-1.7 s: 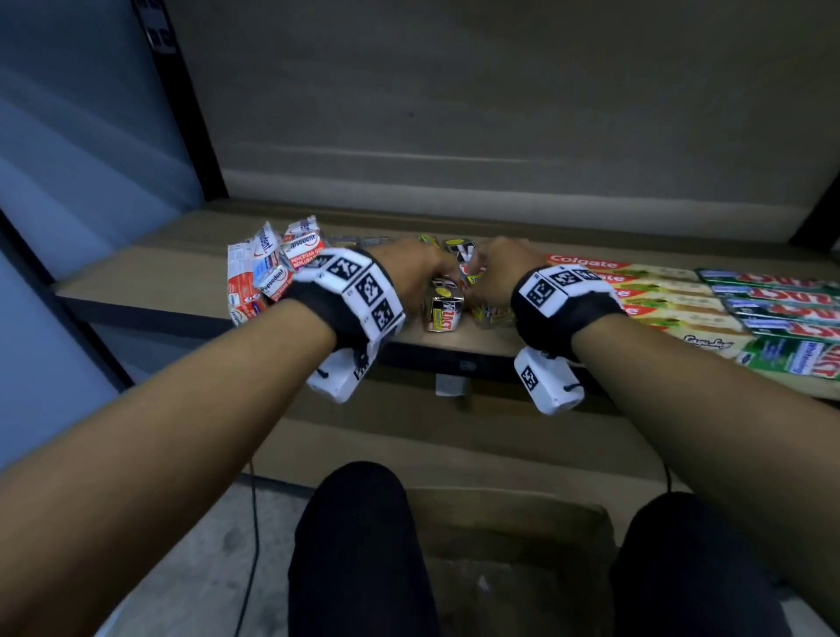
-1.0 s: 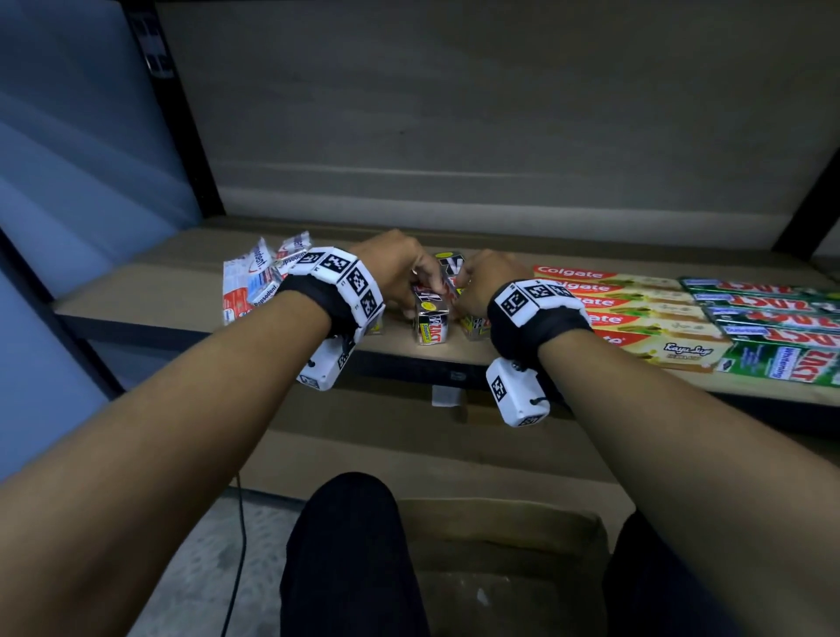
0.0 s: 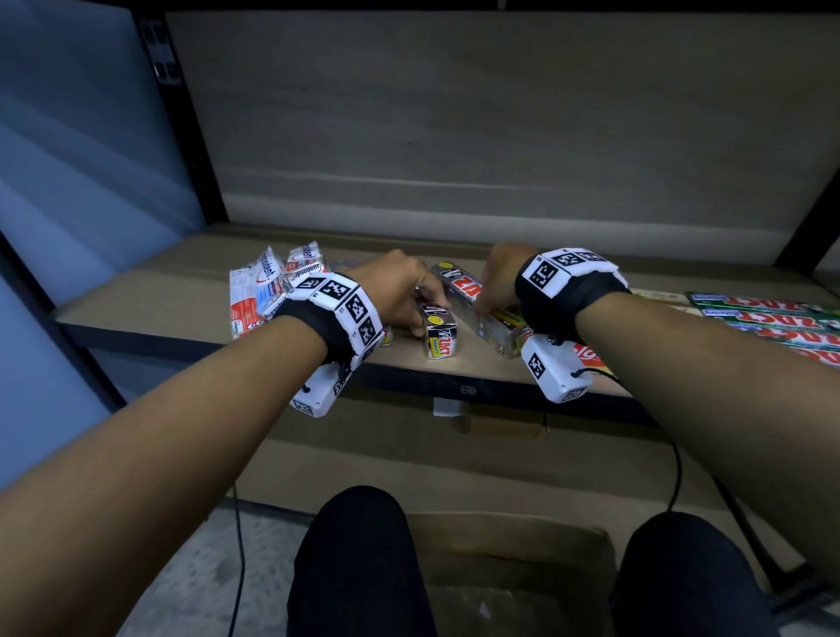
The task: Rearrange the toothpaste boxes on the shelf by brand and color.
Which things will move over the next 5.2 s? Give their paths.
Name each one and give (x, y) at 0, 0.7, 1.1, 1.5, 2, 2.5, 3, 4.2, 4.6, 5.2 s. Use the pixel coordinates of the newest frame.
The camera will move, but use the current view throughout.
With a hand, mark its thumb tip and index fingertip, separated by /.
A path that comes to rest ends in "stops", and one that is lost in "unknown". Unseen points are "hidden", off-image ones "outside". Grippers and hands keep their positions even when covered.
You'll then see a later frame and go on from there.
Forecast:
black and red Zact toothpaste box: (478, 307) (480, 315) (475, 303) (503, 316) (497, 302) (477, 291) (468, 283) (484, 273) (484, 272) (477, 272)
black and red Zact toothpaste box: (437, 327) (433, 323) (430, 321) (456, 320) (469, 317) (461, 310) (463, 303) (490, 293) stops
left hand: (420, 329)/(444, 303) (412, 324)/(444, 301) (412, 325)/(443, 303) (440, 330)/(462, 302) (424, 313)/(454, 289) (412, 300)/(447, 270) (412, 306)/(441, 273) (443, 305)/(441, 271) (439, 295)/(449, 258) (428, 285)/(433, 257)
right hand: (467, 314)/(491, 301) (459, 323)/(496, 309) (471, 326)/(488, 303) (490, 307)/(486, 286) (487, 320)/(502, 302) (474, 298)/(494, 296) (509, 330)/(497, 288) (534, 307)/(514, 278) (530, 308)/(511, 278) (506, 289)/(507, 269)

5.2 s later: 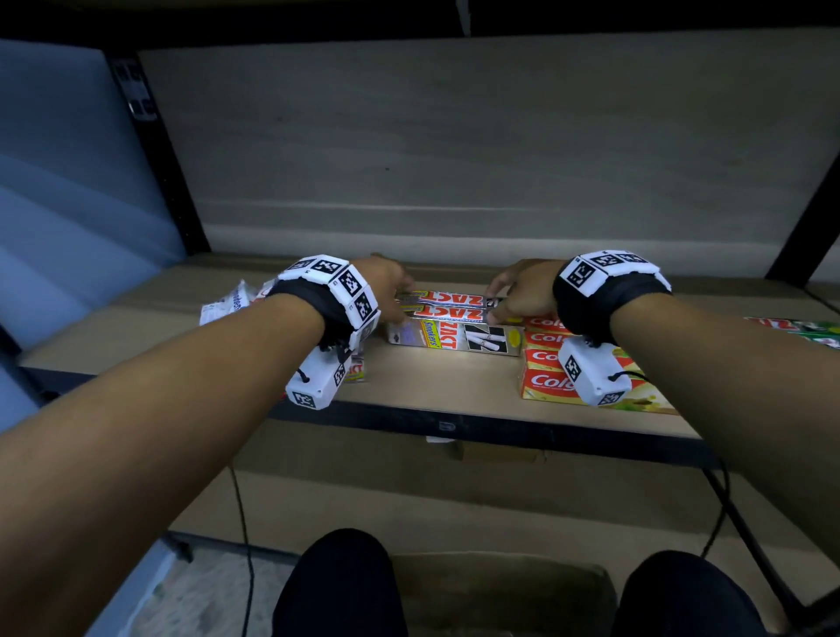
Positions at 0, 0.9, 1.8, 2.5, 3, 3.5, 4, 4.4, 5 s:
black and red Zact toothpaste box: (454, 331) hidden (424, 332) stops
black and red Zact toothpaste box: hidden (349, 338) (350, 335) (371, 357) (380, 358) (409, 369) (461, 365) (438, 340) (437, 340)
black and red Zact toothpaste box: hidden (283, 334) (276, 331) (305, 373) (326, 396) (348, 400) (399, 394) (385, 389) (376, 396)
left hand: (404, 315)/(409, 285) (297, 350)/(316, 307) (286, 356)/(292, 331) (324, 401)/(313, 372) (319, 396)/(357, 350) (344, 407)/(375, 358) (408, 424)/(412, 356) (383, 400)/(397, 349) (359, 394)/(380, 357)
right hand: (485, 317)/(487, 295) (341, 363)/(341, 326) (333, 369)/(329, 331) (373, 408)/(364, 370) (392, 424)/(386, 372) (435, 382)/(412, 350) (471, 350)/(444, 344) (482, 336)/(442, 328) (481, 352)/(455, 334)

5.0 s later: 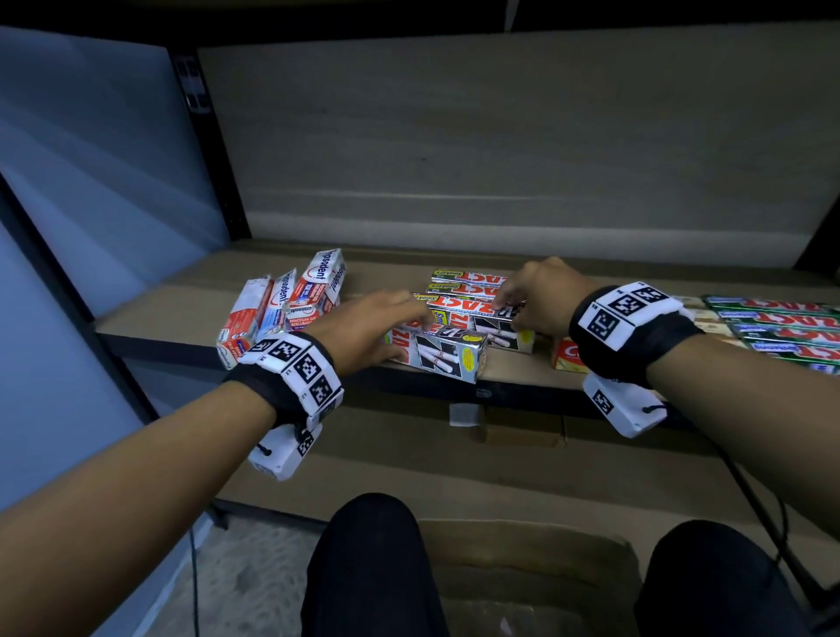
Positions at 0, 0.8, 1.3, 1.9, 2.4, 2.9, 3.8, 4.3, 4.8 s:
black and red Zact toothpaste box: (472, 317) (482, 304) stops
black and red Zact toothpaste box: (430, 351) (484, 336) (497, 335) (485, 337) (432, 330) stops
white and red Pepsodent toothpaste box: (316, 286) (316, 286) (316, 286) (316, 286) (316, 286) (301, 288) (271, 265) (276, 266) (297, 267)
white and red Pepsodent toothpaste box: (325, 329) (325, 329) (325, 329) (325, 329) (325, 329) (325, 329) (325, 329) (325, 329) (269, 308)
white and blue Pepsodent toothpaste box: (277, 306) (277, 306) (277, 306) (277, 306) (277, 306) (254, 313) (214, 294) (207, 290) (221, 282)
left hand: (403, 360)/(424, 326) (433, 346)/(446, 297) (450, 343)/(452, 303) (435, 343)/(442, 305) (351, 342)/(340, 296) (286, 366)/(275, 315) (247, 340)/(247, 302) (254, 328)/(251, 311) (292, 332)/(276, 326)
right hand: (516, 325)/(492, 309) (510, 331)/(513, 320) (539, 348)/(522, 314) (512, 323)/(517, 320) (401, 325)/(395, 299) (304, 364)/(294, 293) (238, 317)/(272, 297) (256, 305)/(258, 286) (285, 282)/(298, 286)

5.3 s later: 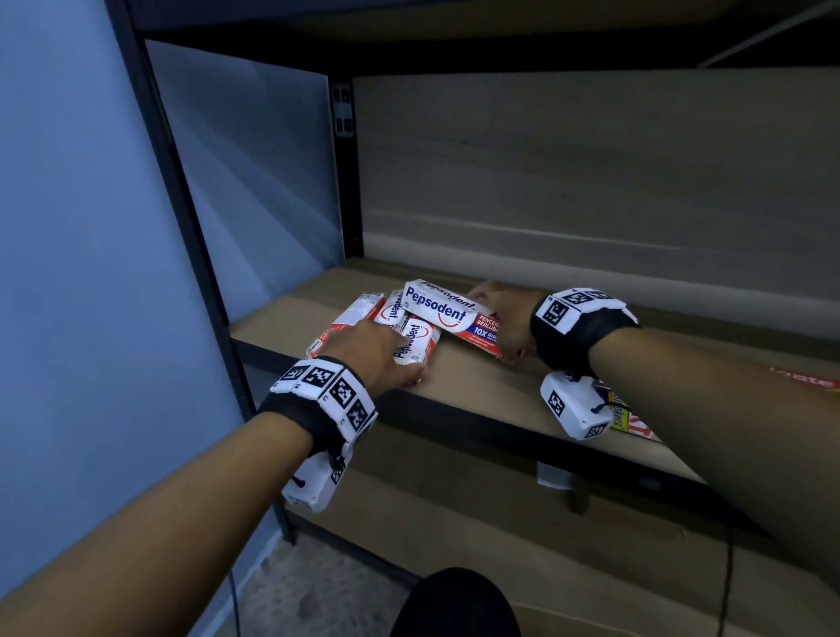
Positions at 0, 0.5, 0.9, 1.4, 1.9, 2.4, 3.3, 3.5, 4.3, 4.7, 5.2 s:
white and red Pepsodent toothpaste box: (455, 317) (464, 321) (478, 323) (492, 326) (490, 324) (481, 324) (462, 323) (462, 323) (511, 329) (510, 324) (495, 326)
white and red Pepsodent toothpaste box: (416, 343) (422, 339) (428, 335) (446, 344) (436, 350) (425, 378) (428, 382) (458, 358) (498, 354) (494, 346) (494, 345)
left hand: (426, 368)/(406, 351) (427, 345)/(415, 349) (426, 360)/(416, 353) (468, 380)/(448, 362) (438, 385)/(434, 362) (384, 433)/(409, 397) (374, 392)/(384, 348) (392, 351)/(415, 315) (445, 348)/(456, 326) (474, 319)/(485, 298) (460, 324)/(459, 312)
right hand: (506, 363)/(475, 301) (497, 338)/(489, 320) (507, 346)/(514, 332) (525, 348)/(529, 330) (487, 349)/(475, 327) (435, 351)/(418, 313) (474, 382)/(463, 348) (493, 363)/(489, 332) (527, 328)/(540, 325) (527, 332)/(530, 319) (532, 339)/(527, 329)

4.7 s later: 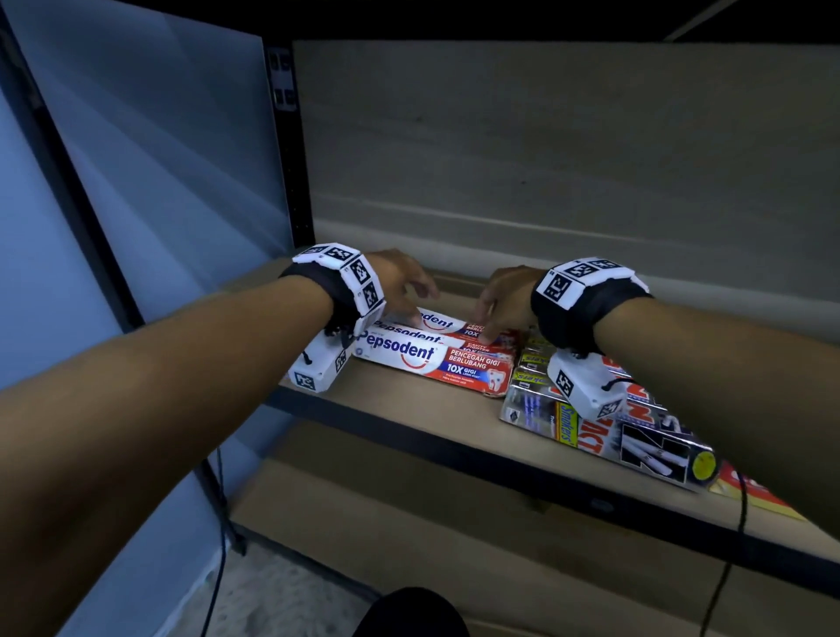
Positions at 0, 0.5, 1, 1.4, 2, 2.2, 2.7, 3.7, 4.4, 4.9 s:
white and red Pepsodent toothpaste box: (457, 327) (441, 328) (438, 332) (437, 325) (446, 315) (438, 316) (424, 329) (329, 416) stops
white and red Pepsodent toothpaste box: (432, 356) (431, 353) (421, 363) (424, 355) (438, 341) (432, 346) (413, 360) (308, 435) stops
white and blue Pepsodent toothpaste box: hidden hidden hidden hidden hidden hidden (307, 330) (292, 358) (355, 361) (363, 367)
white and red Pepsodent toothpaste box: (241, 371) (241, 371) (241, 371) hidden hidden hidden hidden (208, 364) (186, 400) (189, 395)
left hand: (422, 319)/(435, 295) (407, 324)/(406, 311) (377, 380)/(419, 337) (386, 360)/(423, 319) (404, 346)/(435, 303) (407, 342)/(425, 298) (332, 330)/(331, 304) (276, 383)/(280, 338) (279, 370)/(283, 340) (277, 390)/(274, 340)
right hand: (478, 334)/(484, 319) (485, 342)/(480, 330) (451, 379)/(458, 340) (471, 374)/(466, 335) (482, 362)/(484, 329) (466, 351)/(465, 305) (359, 349)/(345, 331) (308, 394)/(340, 392) (437, 374)/(401, 348) (438, 394)/(415, 335)

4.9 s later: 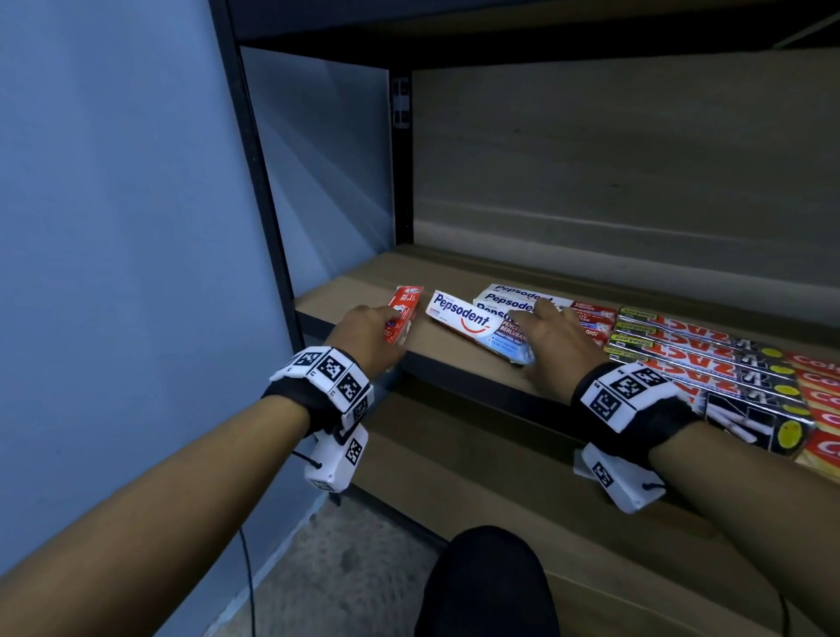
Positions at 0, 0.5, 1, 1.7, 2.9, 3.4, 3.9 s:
white and blue Pepsodent toothpaste box: (480, 327) (481, 331) (492, 330) (553, 319) stops
white and red Pepsodent toothpaste box: (402, 314) (395, 312) (421, 308) (458, 334) (508, 342) (521, 343) (548, 354)
left hand: (405, 347)/(401, 310) (376, 317)/(387, 302) (382, 324)/(399, 297) (422, 316)/(437, 304) (468, 344)/(473, 300) (482, 346)/(484, 303) (554, 342)/(556, 321)
right hand: (533, 362)/(514, 313) (515, 373)/(512, 331) (548, 323)/(537, 313) (511, 350)/(495, 321) (562, 363)/(541, 322) (569, 366)/(559, 324) (651, 385)/(642, 346)

